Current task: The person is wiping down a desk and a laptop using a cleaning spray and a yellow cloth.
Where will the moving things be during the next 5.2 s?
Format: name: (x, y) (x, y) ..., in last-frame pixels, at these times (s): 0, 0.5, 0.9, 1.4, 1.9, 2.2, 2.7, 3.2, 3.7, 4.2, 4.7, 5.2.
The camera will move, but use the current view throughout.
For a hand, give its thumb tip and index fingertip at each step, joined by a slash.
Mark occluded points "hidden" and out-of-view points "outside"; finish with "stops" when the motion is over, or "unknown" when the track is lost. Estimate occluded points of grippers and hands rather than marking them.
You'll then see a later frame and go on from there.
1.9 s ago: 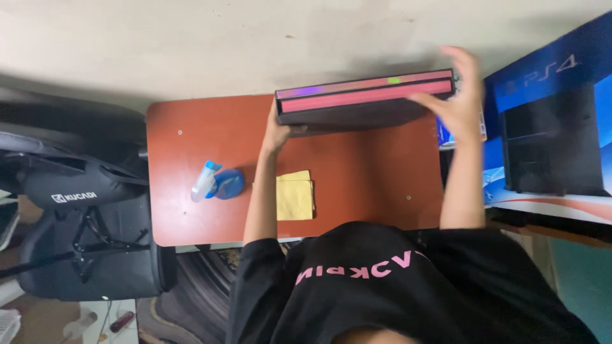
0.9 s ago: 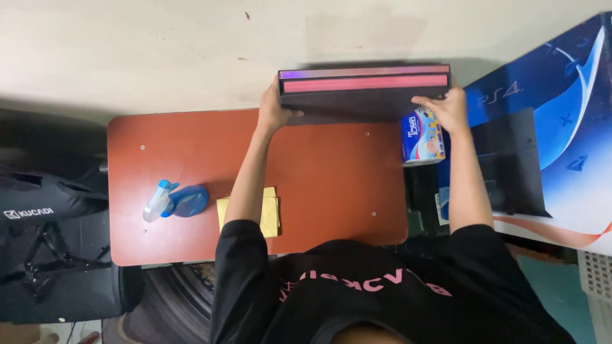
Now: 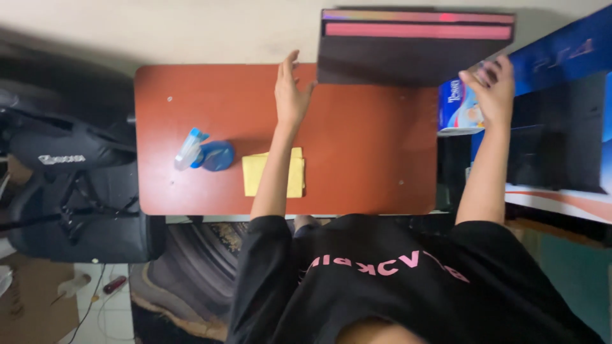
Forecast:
yellow cloth: (274, 174) (266, 184) (281, 168) (328, 115) (275, 207) (370, 213) (474, 133) (471, 219) (443, 239) (396, 117) (271, 176) (335, 196)
blue spray bottle: (206, 153) (206, 153) (206, 153) (206, 153) (206, 153) (206, 153) (206, 153) (206, 153) (206, 153) (206, 153) (229, 134) (245, 122)
left hand: (315, 85)/(295, 52) (230, 200)/(218, 195) (240, 189)/(228, 176) (256, 201)/(232, 168) (258, 196)/(234, 163) (276, 190)/(249, 159) (357, 206)/(342, 161) (355, 204)/(341, 158) (290, 177)/(282, 174) (239, 162)/(187, 145) (243, 146)/(224, 137) (256, 135)/(236, 123)
right hand: (457, 77)/(487, 56) (295, 169)/(310, 156) (321, 163)/(321, 155) (341, 129)/(346, 111) (293, 208)/(281, 200) (383, 191)/(378, 189) (445, 141)/(436, 114) (441, 219)/(432, 195) (444, 218)/(442, 211) (400, 109)/(418, 102) (301, 175)/(293, 157) (369, 190)/(365, 184)

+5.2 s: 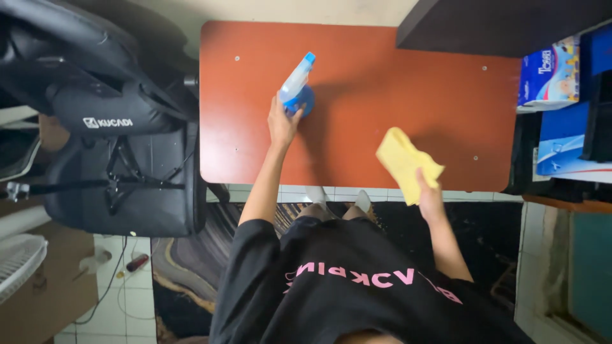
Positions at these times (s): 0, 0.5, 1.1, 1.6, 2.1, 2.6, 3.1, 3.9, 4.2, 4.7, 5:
black box with pink edge: (488, 25) (488, 25) (488, 25) (488, 25) (488, 25) (495, 27) (510, 28) (492, 23) (508, 24) (499, 22) (498, 22)
yellow cloth: (408, 164) (467, 183) (482, 114) (305, 150) outside outside outside outside outside outside outside
blue spray bottle: (297, 90) (361, 52) (352, 43) stops
left hand: (304, 105)/(286, 91) (361, 72)/(347, 52) (279, 131)/(255, 111) (262, 132)/(259, 118) (438, 34)/outside (472, 10)/outside (455, 1)/outside (466, 1)/outside outside (471, 4)/outside (470, 6)/outside
right hand: (418, 171)/(412, 165) (481, 187)/(477, 176) (462, 125)/(464, 125) (314, 157)/(311, 157) outside (605, 20)/outside (466, 14)/outside (563, 13)/outside (460, 10)/outside outside (607, 12)/outside

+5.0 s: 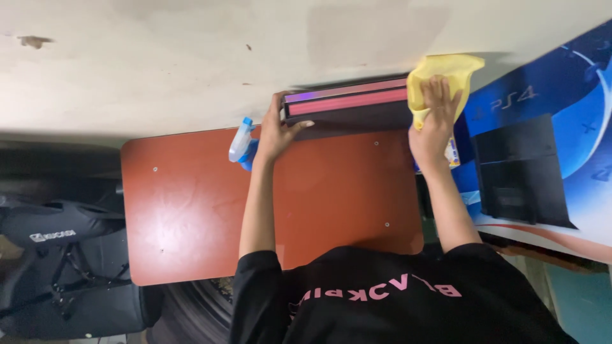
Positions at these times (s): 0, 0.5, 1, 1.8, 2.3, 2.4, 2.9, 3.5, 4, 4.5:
black box with pink edge: (365, 106) (371, 104) (365, 109) (381, 102) (373, 102) (371, 106) (365, 101) (367, 100) (365, 101) (359, 98)
yellow cloth: (442, 86) (309, 103) (429, 93) (340, 98) (331, 145) (335, 147) (391, 125) (346, 104) (379, 137) (498, 106)
left hand: (313, 122)/(290, 93) (302, 116)/(290, 89) (314, 124)/(291, 94) (296, 131)/(298, 91) (300, 110)/(295, 92) (298, 110)/(294, 92) (294, 104)/(291, 88) (290, 105)/(289, 91) (291, 101)/(290, 86) (289, 96)/(289, 81)
right hand: (420, 110)/(423, 84) (303, 123)/(292, 100) (426, 118)/(417, 96) (325, 128)/(324, 111) (340, 159)/(323, 145) (342, 159)/(326, 146) (411, 135)/(404, 124) (348, 121)/(335, 107) (391, 147)/(378, 138) (485, 133)/(492, 114)

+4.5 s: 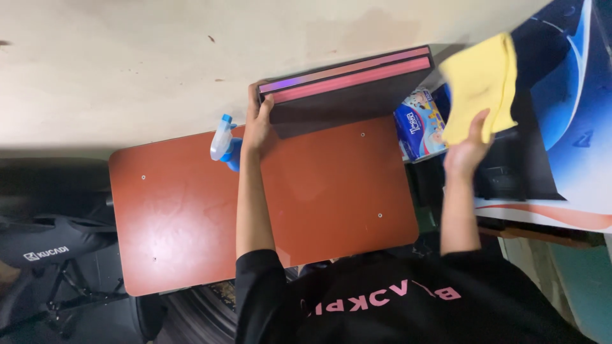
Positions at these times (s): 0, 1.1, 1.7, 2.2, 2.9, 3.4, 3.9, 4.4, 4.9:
black box with pink edge: (344, 93) (346, 90) (351, 89) (280, 112) stops
yellow cloth: (480, 88) (389, 143) (417, 115) (472, 82) (339, 166) (227, 260) (379, 245) (428, 204) (363, 196)
blue spray bottle: (227, 145) (227, 145) (227, 145) (227, 145) (218, 148) (222, 139) (322, 149) (333, 125) (333, 125)
left hand: (271, 95)/(270, 82) (268, 95)/(262, 82) (268, 91)/(266, 84) (283, 112)/(253, 99) (232, 160)/(208, 146) (232, 153)/(213, 141) (321, 161)/(311, 142) (296, 179)/(280, 156) (171, 267)/(122, 284)
right hand: (470, 116)/(475, 97) (406, 144)/(403, 134) (421, 108)/(423, 101) (472, 107)/(471, 88) (330, 185)/(326, 163) (235, 274)/(220, 268) (387, 255)/(386, 244) (425, 215)/(428, 203) (345, 210)/(349, 190)

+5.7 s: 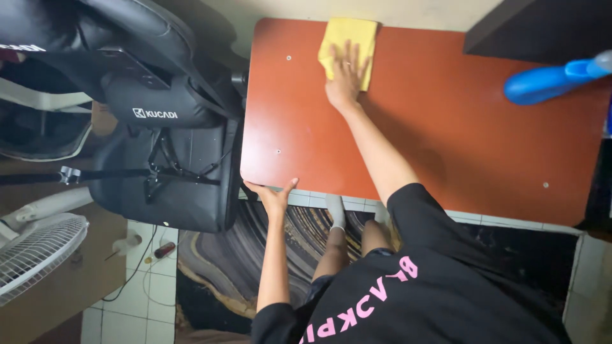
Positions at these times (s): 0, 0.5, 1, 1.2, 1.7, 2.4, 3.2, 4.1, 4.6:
yellow cloth: (348, 51) (255, 133) (341, 126) (402, 103) (417, 69) (287, 137) (550, 221) (291, 173) (364, 199)
left hand: (297, 179)/(242, 179) (296, 181)/(245, 182) (295, 182)/(242, 182) (295, 182)/(242, 182) (249, 180)/(246, 176) (248, 174)/(244, 171) (249, 179)/(243, 176) (253, 180)/(249, 175) (258, 179)/(256, 177)
right hand: (335, 72)/(338, 39) (258, 157)/(247, 146) (353, 156)/(331, 139) (404, 127)/(388, 112) (390, 81)/(409, 52) (297, 167)/(276, 146) (511, 217)/(543, 201) (299, 196)/(276, 181) (374, 210)/(353, 209)

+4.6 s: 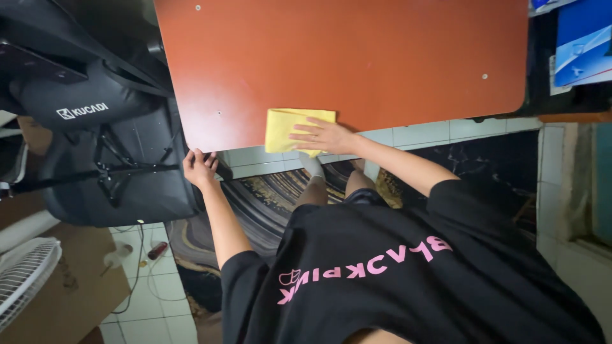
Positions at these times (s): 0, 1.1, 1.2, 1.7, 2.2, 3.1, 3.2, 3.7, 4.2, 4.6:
yellow cloth: (298, 131) (478, 81) (474, 79) (291, 52) (228, 95) (221, 7) (171, 52) (144, 88) (119, 23) (144, 90)
left hand: (195, 148)/(193, 146) (220, 146)/(219, 150) (224, 146)/(221, 151) (229, 148)/(164, 151) (203, 148)/(165, 139) (196, 150)/(171, 150) (196, 150)/(171, 150) (189, 153)/(166, 156) (187, 151)/(164, 155) (183, 141)/(173, 151)
right hand: (312, 140)/(289, 144) (454, 97)/(464, 72) (443, 86)/(460, 65) (284, 81)/(274, 52) (249, 119)/(222, 110) (214, 39)/(205, 12) (183, 82)/(165, 68) (173, 93)/(143, 105) (144, 56)/(106, 40) (161, 118)/(130, 111)

